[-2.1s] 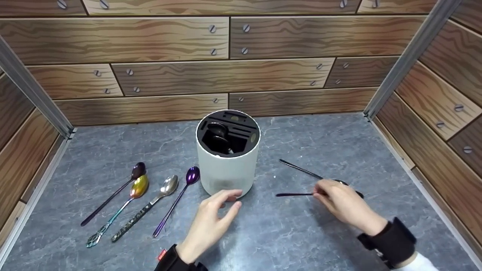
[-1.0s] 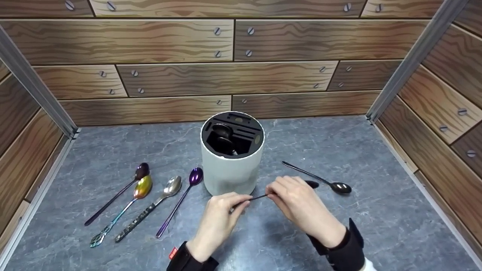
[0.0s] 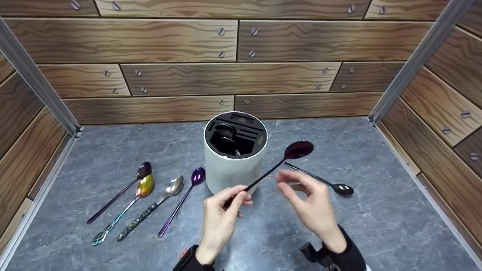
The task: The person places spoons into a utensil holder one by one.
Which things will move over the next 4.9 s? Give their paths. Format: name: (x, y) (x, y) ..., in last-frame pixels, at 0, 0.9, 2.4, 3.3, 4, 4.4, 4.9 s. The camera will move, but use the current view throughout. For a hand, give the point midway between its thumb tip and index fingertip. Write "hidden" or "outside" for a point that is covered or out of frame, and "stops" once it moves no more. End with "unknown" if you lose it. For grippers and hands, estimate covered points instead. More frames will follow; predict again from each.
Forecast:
dark maroon long-handled spoon: (270, 171) (279, 173) (289, 115) (255, 120) (246, 126) (244, 129) (244, 131)
left hand: (256, 193) (268, 202) (211, 138) (216, 138) (216, 138) unknown
right hand: (284, 182) (285, 175) (294, 117) (259, 126) (252, 137) (251, 143) (252, 145)

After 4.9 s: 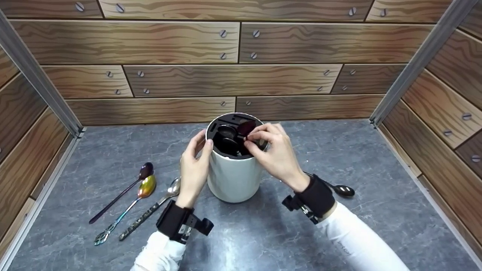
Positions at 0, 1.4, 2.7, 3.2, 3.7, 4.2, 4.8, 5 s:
dark maroon long-handled spoon: (246, 132) (216, 144) stops
black long-handled spoon: (324, 181) (324, 181) (324, 181) (322, 176) (320, 182) (317, 177) (312, 184) (307, 188)
right hand: (254, 146) (297, 148) (320, 172) (322, 180) (323, 188) (318, 185) (305, 193) (300, 196)

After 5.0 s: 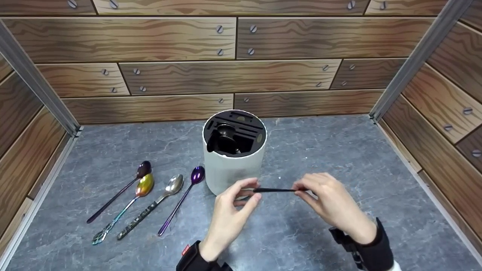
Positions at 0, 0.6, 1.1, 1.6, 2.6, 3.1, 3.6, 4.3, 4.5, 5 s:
black long-handled spoon: (296, 190) (288, 196) (285, 197) (281, 181) (284, 167) (285, 171) (295, 170) (295, 120) (286, 111) (262, 116)
left hand: (267, 190) (273, 201) (272, 202) (263, 193) (264, 191) (273, 201) (236, 182) (203, 138) (210, 133) (215, 133)
right hand: (298, 194) (293, 198) (291, 199) (293, 196) (294, 163) (292, 173) (303, 170) (304, 119) (295, 112) (270, 117)

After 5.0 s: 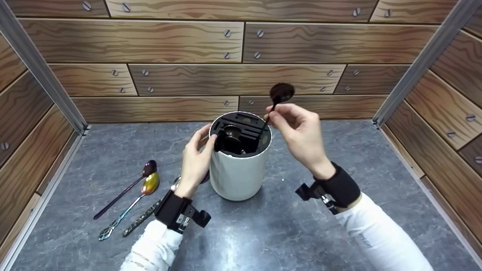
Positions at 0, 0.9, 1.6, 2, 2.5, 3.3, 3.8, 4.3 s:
black long-handled spoon: (269, 117) (254, 129) (250, 138) stops
shiny violet spoon: (206, 178) (206, 178) (206, 178) (206, 178) (206, 178) (206, 178) (206, 178) (189, 198)
left hand: (221, 134) (222, 135) (221, 134) (222, 135) (220, 136) (204, 177) (197, 190) (190, 208)
right hand: (276, 119) (260, 140) (260, 148) (262, 147) (276, 150) (281, 169) (283, 171) (271, 179)

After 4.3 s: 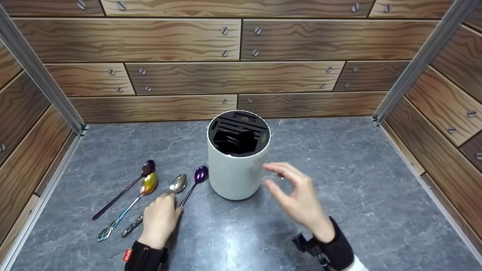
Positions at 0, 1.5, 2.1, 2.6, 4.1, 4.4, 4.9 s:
shiny violet spoon: (185, 199) (170, 195) (176, 176) (184, 172) (185, 198) (183, 197) (167, 189)
left hand: (189, 208) (177, 205) (177, 197) (182, 199) (191, 189) (190, 188) (176, 181)
right hand: (270, 178) (205, 193) (199, 174) (196, 168) (189, 193) (189, 195) (236, 178)

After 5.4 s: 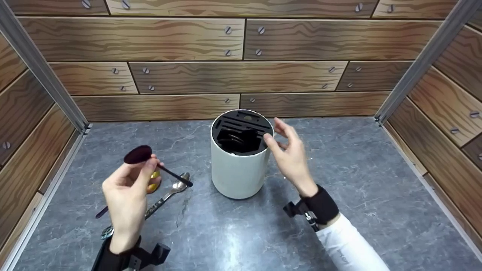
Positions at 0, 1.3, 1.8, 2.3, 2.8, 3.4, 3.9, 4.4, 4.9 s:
shiny violet spoon: (161, 167) (210, 99) (224, 117) (224, 122) (221, 128) (242, 129) stops
left hand: (167, 161) (215, 90) (234, 111) (235, 126) (231, 128) (210, 141) (190, 171) (180, 187) (178, 196)
right hand: (277, 132) (274, 133) (273, 133) (274, 133) (274, 134) (274, 134) (275, 136) (287, 145) (292, 149)

